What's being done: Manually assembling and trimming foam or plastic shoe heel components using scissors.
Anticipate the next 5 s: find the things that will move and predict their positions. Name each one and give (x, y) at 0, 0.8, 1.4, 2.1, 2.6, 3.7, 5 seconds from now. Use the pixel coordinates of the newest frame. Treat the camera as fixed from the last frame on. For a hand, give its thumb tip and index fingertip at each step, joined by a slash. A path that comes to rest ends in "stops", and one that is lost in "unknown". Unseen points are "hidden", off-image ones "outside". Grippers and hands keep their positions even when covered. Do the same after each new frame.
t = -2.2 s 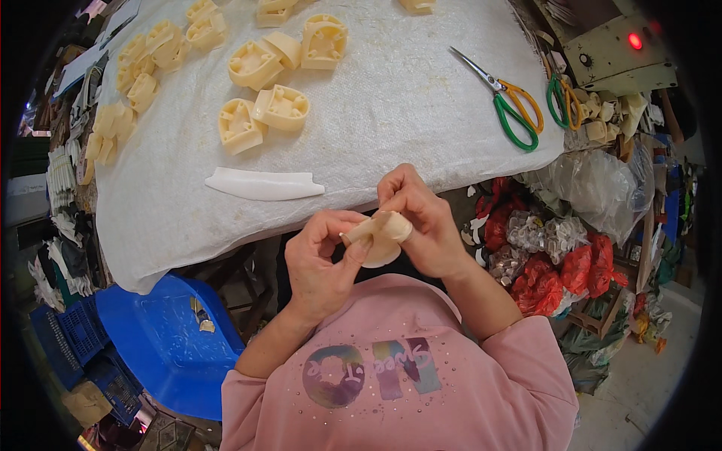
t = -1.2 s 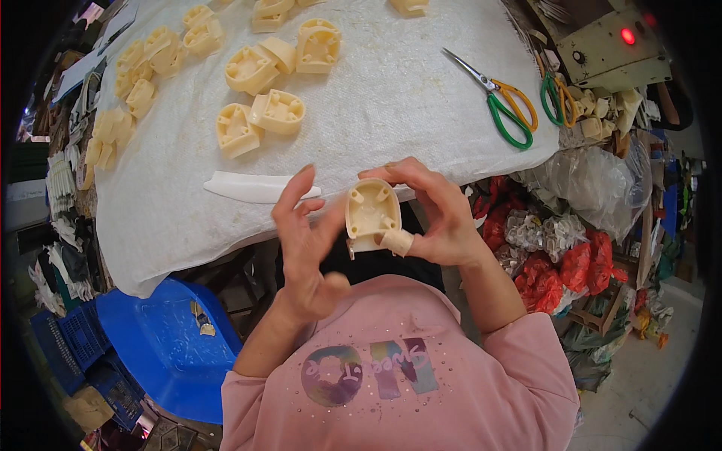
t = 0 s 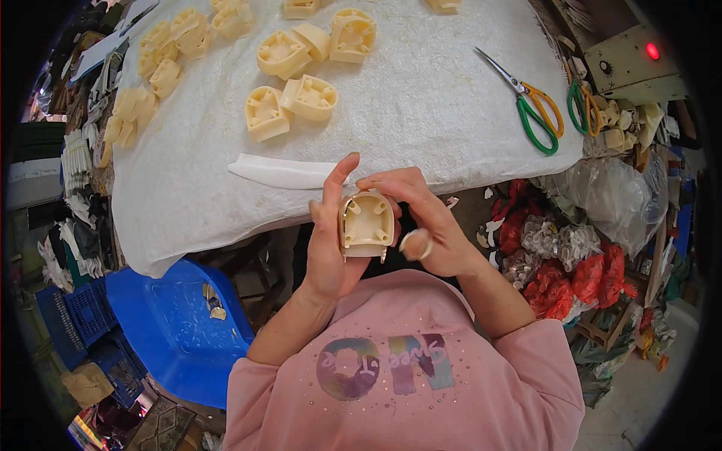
cream plastic heel with gold wrap: (367, 222) (372, 222) (370, 221) (376, 223) (366, 214) (386, 219) (389, 214)
left hand: (303, 191)/(346, 156) (358, 197)/(344, 159) (338, 194)/(358, 180) (378, 241)/(355, 171) (354, 201)/(348, 168) (391, 243)/(381, 175) (371, 228)/(381, 180)
right hand: (381, 256)/(371, 189) (380, 220)/(360, 183) (382, 219)/(356, 184) (383, 209)/(364, 195) (380, 220)/(361, 178) (394, 193)/(382, 190) (409, 170)/(395, 179)

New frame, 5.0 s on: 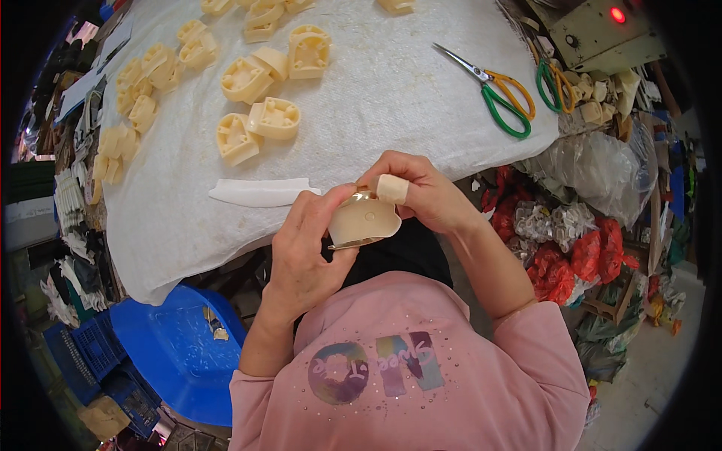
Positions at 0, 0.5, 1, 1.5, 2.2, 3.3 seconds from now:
cream plastic heel with gold wrap: (363, 221) (371, 224) (365, 214) (356, 209) (359, 200) (378, 209)
left hand: (349, 236)/(350, 189) (371, 241)/(349, 200) (375, 229)/(344, 192) (358, 223)/(347, 185) (343, 228)/(375, 214) (337, 220)/(342, 182)
right hand: (377, 176)/(366, 186) (390, 189)/(366, 195) (391, 182)/(359, 172) (370, 194)/(359, 156) (378, 200)/(353, 163) (384, 178)/(367, 174)

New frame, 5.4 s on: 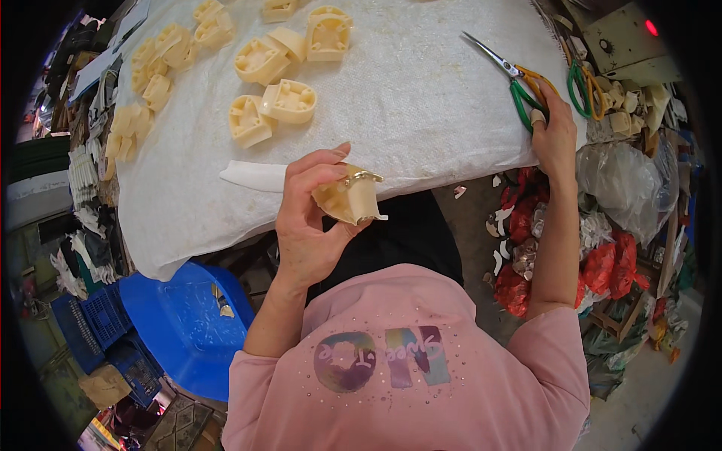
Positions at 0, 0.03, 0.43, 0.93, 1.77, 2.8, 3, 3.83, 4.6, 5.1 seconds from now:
cream plastic heel with gold wrap: (349, 196) (347, 195) (345, 187) (334, 190) (345, 192) (388, 158) (387, 159) (383, 157) (397, 154) (394, 154)
green and orange handled scissors: (520, 79) (519, 79) (520, 106) (463, 210) (467, 209) (526, 140) (548, 143) (504, 103) (509, 133) (520, 134)
left hand: (381, 223)/(341, 169) (379, 222)/(339, 170) (366, 212)/(338, 158) (338, 218)/(332, 161) (348, 217)/(347, 166) (374, 183)/(386, 132) (370, 185)/(382, 134) (374, 181)/(381, 133) (383, 180)/(388, 132) (383, 180)/(387, 133)
right hand: (540, 114)/(541, 80) (539, 113)/(540, 78) (514, 123)/(534, 80) (476, 230)/(465, 182) (486, 215)/(465, 182) (492, 158)/(484, 107) (509, 160)/(505, 107) (471, 117)/(465, 74) (476, 151)/(469, 103) (491, 153)/(480, 100)

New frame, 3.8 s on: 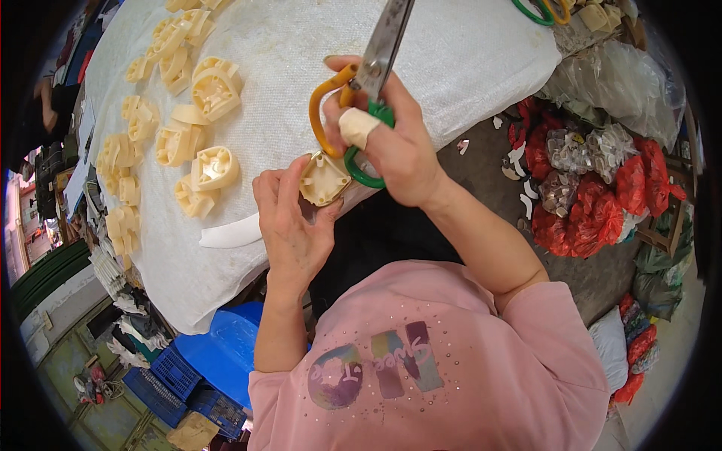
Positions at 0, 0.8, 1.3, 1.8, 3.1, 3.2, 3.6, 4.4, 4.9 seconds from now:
cream plastic heel with gold wrap: (323, 179) (334, 172) (331, 172) (334, 171) (221, 281) (215, 315) (269, 325) hidden hidden
green and orange handled scissors: (368, 88) (394, 126) (408, 121) (400, 118) (464, 8) (458, 8) (451, 22) stops
white-backed wrapping strip: (235, 232) (235, 232) (235, 232) (235, 232) (235, 232) (235, 232) (235, 232) (246, 256) (229, 229)
cream plastic heel block: (215, 168) (215, 168) (215, 168) (215, 168) (215, 168) (215, 168) (215, 168) (215, 168) (252, 123)
left hand: (326, 204)/(307, 159) (335, 200)/(312, 155) (334, 200)/(311, 157) (334, 199)/(312, 155) (240, 282)/(209, 290) (230, 309)/(211, 319) (276, 326)/(265, 331) (224, 268)/(239, 233) (207, 249)/(215, 219)
right hand: (364, 113)/(344, 60) (386, 152)/(361, 94) (401, 149)/(372, 84) (397, 142)/(371, 81) (476, 25)/outside (476, 23)/outside (314, 124)/(282, 111) (273, 228)/(236, 221) (277, 136)/(247, 114)

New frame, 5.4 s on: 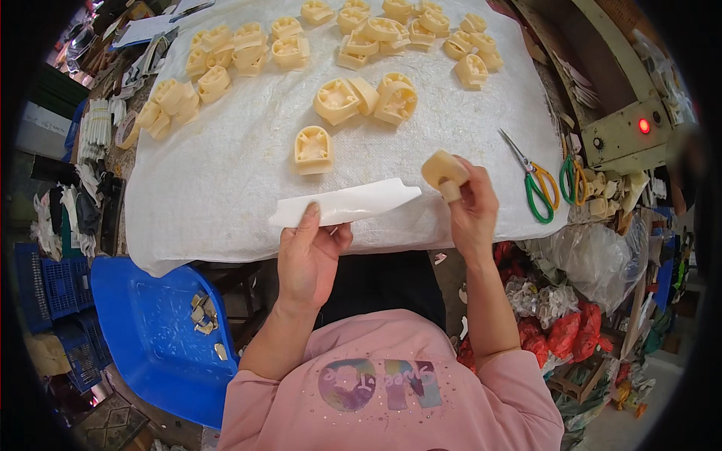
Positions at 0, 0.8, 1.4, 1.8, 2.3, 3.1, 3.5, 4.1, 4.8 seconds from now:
white-backed wrapping strip: (344, 204) (351, 241) (345, 250) (355, 242) (377, 245) (373, 257) (376, 250) (380, 258) (388, 272)
cream plastic heel block: (444, 171) (398, 266) (388, 258) (386, 251) (389, 254) (391, 267) (392, 263) (398, 271) (403, 278)
left hand: (312, 208)/(333, 200) (344, 240)/(378, 218) (349, 247)/(374, 221) (339, 243)/(350, 234) (362, 256)/(365, 248) (378, 267)/(396, 256) (386, 269)/(393, 253) (385, 272)/(381, 261) (399, 268)/(389, 266)
right hand: (440, 188)/(449, 158) (411, 256)/(412, 250) (398, 258)/(400, 242) (403, 265)/(389, 250) (404, 274)/(390, 260) (396, 282)/(392, 269) (402, 273)/(396, 268) (398, 278)/(396, 260) (406, 287)/(400, 273)

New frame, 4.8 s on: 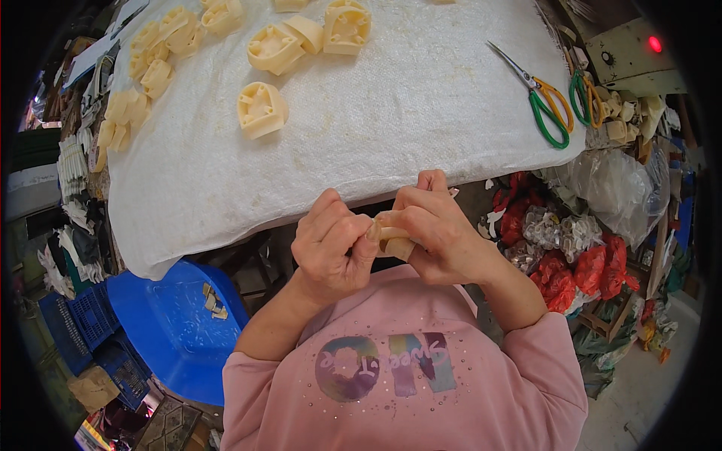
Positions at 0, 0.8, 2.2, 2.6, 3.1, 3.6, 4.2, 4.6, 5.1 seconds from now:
white-backed wrapping strip: (376, 228) (375, 165) (409, 201) (400, 203) (392, 203) (422, 225) (393, 193) (400, 192) (409, 206)
cream plastic heel block: (390, 235) (350, 194) (391, 236) (379, 221) (380, 219) (407, 239) (387, 213) (393, 219) (408, 238)
left hand: (382, 223)/(370, 223) (342, 220)/(346, 218) (380, 259)/(378, 264) (374, 244)/(372, 251) (375, 240)/(374, 245) (389, 252)/(388, 255) (379, 222)/(371, 215) (381, 218)/(373, 210) (395, 229)/(391, 217)
right hand: (400, 242)/(387, 228) (391, 241)/(384, 205) (427, 186)/(412, 191) (430, 195)/(409, 199) (415, 215)/(393, 204) (421, 240)/(392, 186) (422, 203)/(406, 167) (404, 207)/(405, 195) (411, 214)/(418, 212)

